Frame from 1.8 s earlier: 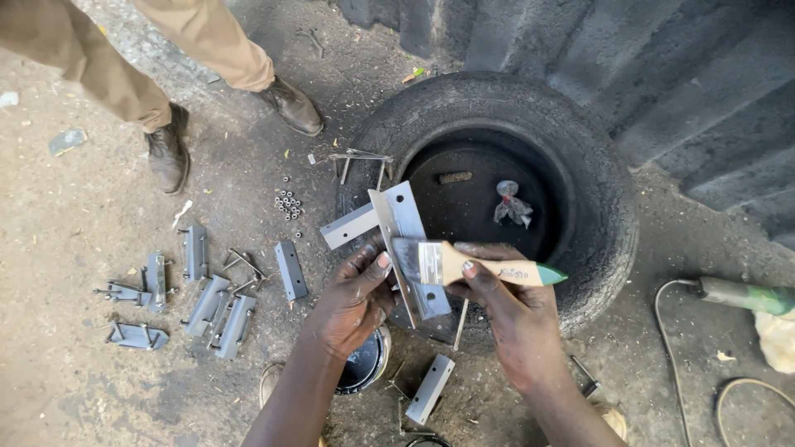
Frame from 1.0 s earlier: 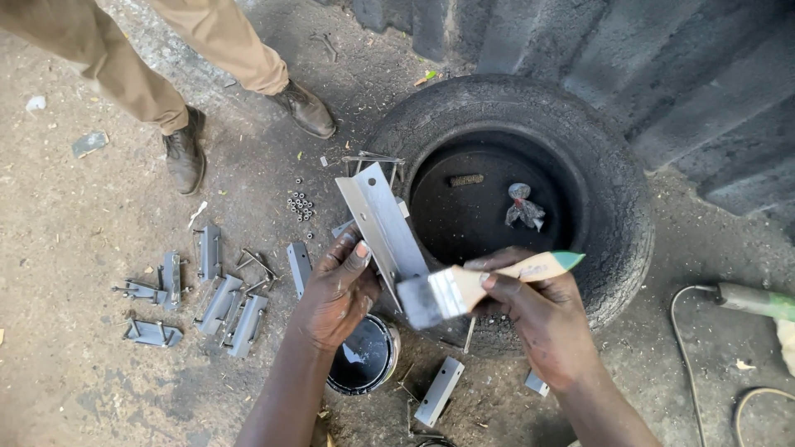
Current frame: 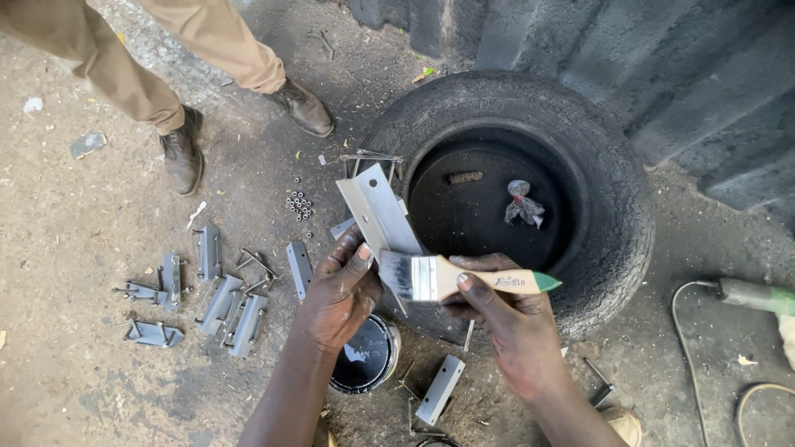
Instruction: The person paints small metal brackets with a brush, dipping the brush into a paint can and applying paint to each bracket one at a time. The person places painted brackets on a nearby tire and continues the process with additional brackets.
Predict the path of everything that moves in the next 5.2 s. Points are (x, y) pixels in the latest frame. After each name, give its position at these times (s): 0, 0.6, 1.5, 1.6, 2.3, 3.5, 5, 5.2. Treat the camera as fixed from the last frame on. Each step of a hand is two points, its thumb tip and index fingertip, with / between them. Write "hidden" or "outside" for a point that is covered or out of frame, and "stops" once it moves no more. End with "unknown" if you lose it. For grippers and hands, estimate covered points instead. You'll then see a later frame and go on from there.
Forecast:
wooden paintbrush with green tip: (465, 279) (464, 292) (466, 300) (477, 292) (472, 274) (497, 253) (550, 219) (510, 251)
grey metal angle bracket: (383, 226) (369, 227) (373, 228) (367, 225) (362, 231) (399, 233) (458, 290) (443, 266)
left hand: (369, 251)/(379, 217) (353, 241)/(365, 215) (357, 242)/(365, 216) (352, 238)/(357, 227) (344, 241)/(349, 234) (385, 253)/(391, 216) (439, 295)/(442, 261) (422, 275)/(429, 241)
right hand: (467, 284)/(461, 268) (458, 297)/(451, 281) (460, 305)/(445, 292) (474, 293)/(463, 281) (473, 295)/(475, 267) (494, 257)/(491, 240) (549, 225)/(555, 206) (510, 261)/(505, 243)

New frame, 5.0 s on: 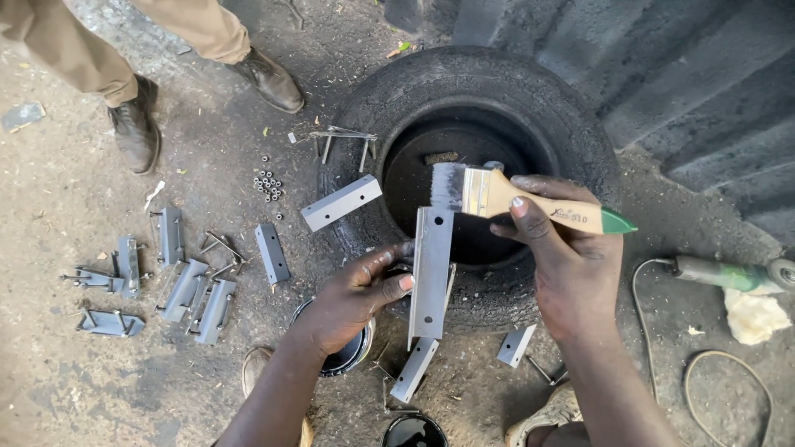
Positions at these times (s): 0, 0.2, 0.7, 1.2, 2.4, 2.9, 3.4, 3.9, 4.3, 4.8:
wooden paintbrush with green tip: (522, 202) (481, 236) (459, 282) (447, 255) (330, 319) (360, 330) (356, 348) (389, 321) (459, 221) (431, 242)
grey metal angle bracket: (430, 276) (414, 252) (358, 215) (287, 197) (151, 206) (190, 205) (214, 203) (230, 193) (283, 196) (315, 188)
left hand: (409, 282)/(413, 246) (392, 262)/(400, 226) (340, 228)/(346, 199) (261, 221)/(269, 194) (112, 243)/(154, 186) (155, 237)/(185, 189) (183, 230)/(210, 183) (197, 220)/(222, 171) (265, 231)/(279, 178) (308, 227)/(318, 185)
right hand: (520, 209)/(526, 190) (482, 246)/(476, 228) (450, 281)/(444, 272) (445, 264)/(442, 250) (326, 325)/(324, 316) (361, 330)/(358, 324) (353, 348)/(352, 341) (391, 320)/(386, 312) (490, 235)/(472, 204) (455, 237)/(440, 228)

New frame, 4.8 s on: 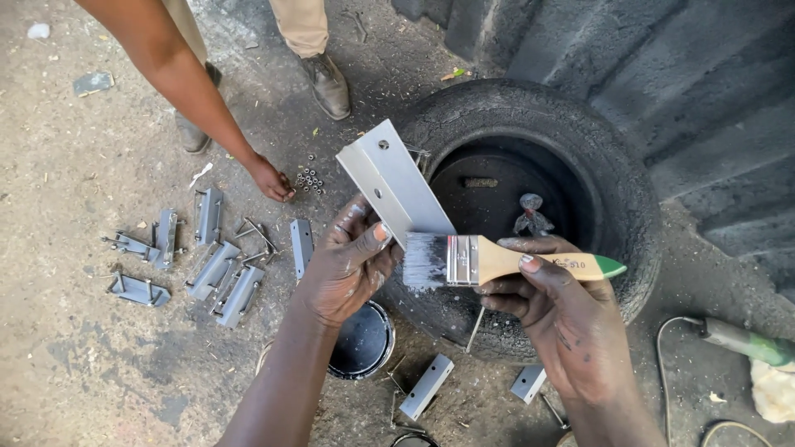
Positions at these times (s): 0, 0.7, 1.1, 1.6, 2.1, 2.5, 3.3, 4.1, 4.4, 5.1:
wooden paintbrush with green tip: (504, 262) (496, 282) (490, 277) (497, 282) (507, 278) (589, 238) (515, 262) (582, 253) (603, 299) (724, 297)
grey metal angle bracket: (395, 194) (355, 189) (366, 192) (366, 193) (431, 229) (449, 245) (441, 253) (384, 207) (431, 264) (461, 292)
left hand: (386, 229)/(395, 191) (342, 216)/(347, 180) (351, 221)/(353, 175) (350, 219)/(356, 175) (412, 259)/(422, 213) (427, 265)/(441, 225) (429, 257)/(439, 228) (369, 208)/(371, 193) (434, 262)/(419, 240) (448, 311)/(435, 284)
right hand: (530, 262)/(515, 251) (506, 276)/(492, 268) (499, 275)/(488, 265) (505, 280)/(493, 265) (510, 273)/(496, 263) (612, 251)/(612, 235) (509, 284)/(497, 249) (574, 265)/(576, 238) (602, 308)/(600, 291) (716, 299)/(724, 284)

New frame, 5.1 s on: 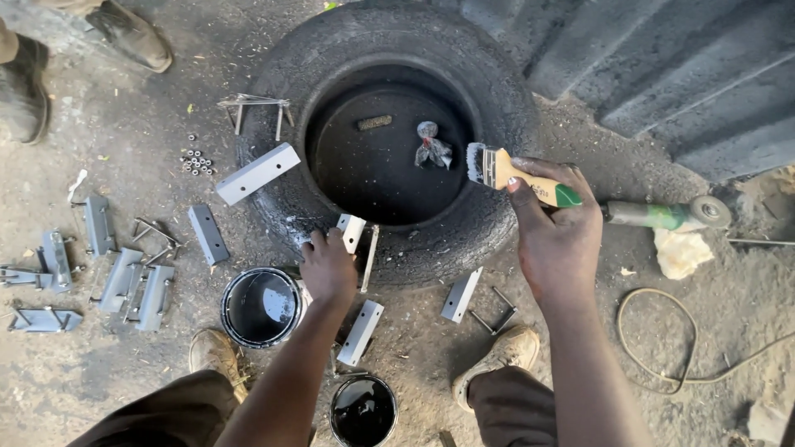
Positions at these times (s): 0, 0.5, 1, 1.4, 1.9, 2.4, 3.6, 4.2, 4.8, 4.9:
wooden paintbrush with green tip: (519, 178) (494, 180) (487, 183) (513, 194) (492, 196) (463, 199) stops
grey metal angle bracket: (348, 238) (345, 239) (341, 256) stops
grey metal angle bracket: (257, 174) (257, 174) (257, 174) (257, 174) (257, 174) (257, 174) (270, 168) (235, 158) (259, 168) (264, 170)
left hand: (352, 260)/(333, 237) (347, 254)/(334, 242) (319, 280)/(311, 284) (337, 351)/(329, 356) (256, 213)/(233, 207) (268, 254)/(268, 260) (249, 203)/(249, 167) (233, 178)/(252, 171) (256, 206)/(236, 171) (256, 204)/(240, 173)
right hand: (513, 181)/(517, 164) (491, 183)/(492, 167) (481, 186)/(481, 174) (508, 197)/(526, 249) (486, 198)/(489, 183) (459, 203)/(458, 192) (458, 204)/(484, 269) (460, 202)/(471, 244) (457, 199)/(458, 206) (459, 200)/(459, 205)

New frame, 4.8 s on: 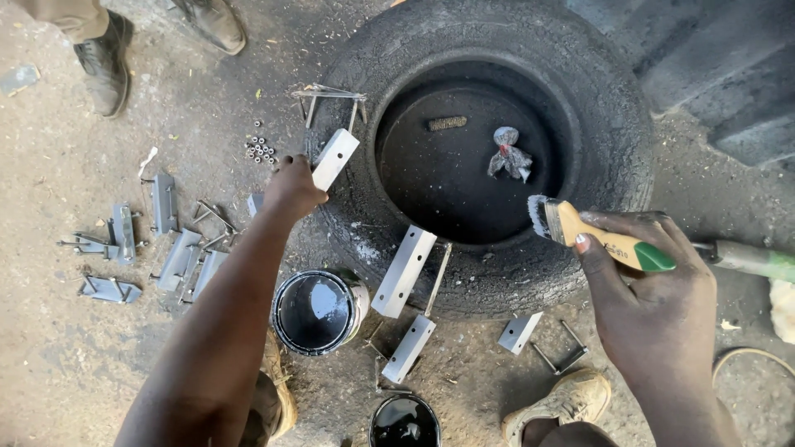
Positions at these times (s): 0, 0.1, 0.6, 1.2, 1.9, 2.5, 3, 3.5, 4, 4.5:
wooden paintbrush with green tip: (594, 235) (595, 236) (589, 236) (614, 246) (640, 262) (633, 259) (605, 233) (442, 246) (348, 297) (322, 294)
rust-streaked grey angle bracket: (409, 349) (409, 349) (409, 349) (409, 349) (419, 338) (421, 335) (442, 393) (184, 310) (48, 166) outside
left hand: (322, 202)/(305, 163) (322, 200)/(309, 165) (336, 190)/(314, 160) (412, 358)/(400, 364) (403, 353)/(400, 335) (411, 353)/(409, 335) (429, 392)/(450, 376) (186, 295)/(228, 276) (33, 189)/(70, 159) outside
right hand: (586, 235)/(583, 242) (587, 236)/(583, 241) (577, 237)/(578, 237) (596, 245)/(606, 234) (622, 259)/(628, 244) (621, 259)/(627, 251) (590, 239)/(623, 320) (455, 243)/(444, 231) (351, 299)/(363, 315) (309, 295)/(317, 294)

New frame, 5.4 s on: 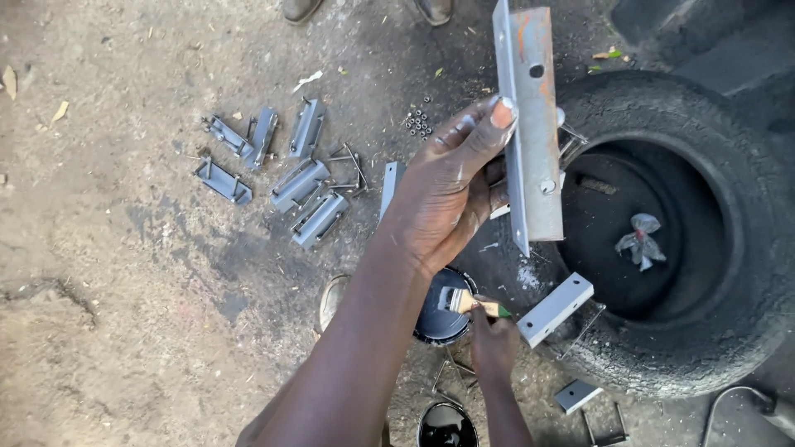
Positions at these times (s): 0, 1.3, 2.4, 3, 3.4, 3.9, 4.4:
wooden paintbrush with green tip: (472, 303) outside outside outside outside outside outside
rust-streaked grey angle bracket: (530, 127) (683, 261) (666, 255) (671, 282) (677, 330) (674, 314) (678, 303)
left hand: (500, 119)/(523, 102) (673, 257)/(666, 257) (653, 249)/(654, 235) (667, 266)/(664, 260) (696, 319)/(670, 311) (690, 311)/(668, 296) (686, 297)/(667, 287)
right hand: (475, 307)/(476, 340) outside (786, 357)/(782, 335) outside/(789, 360) outside (793, 377)/(777, 333) outside

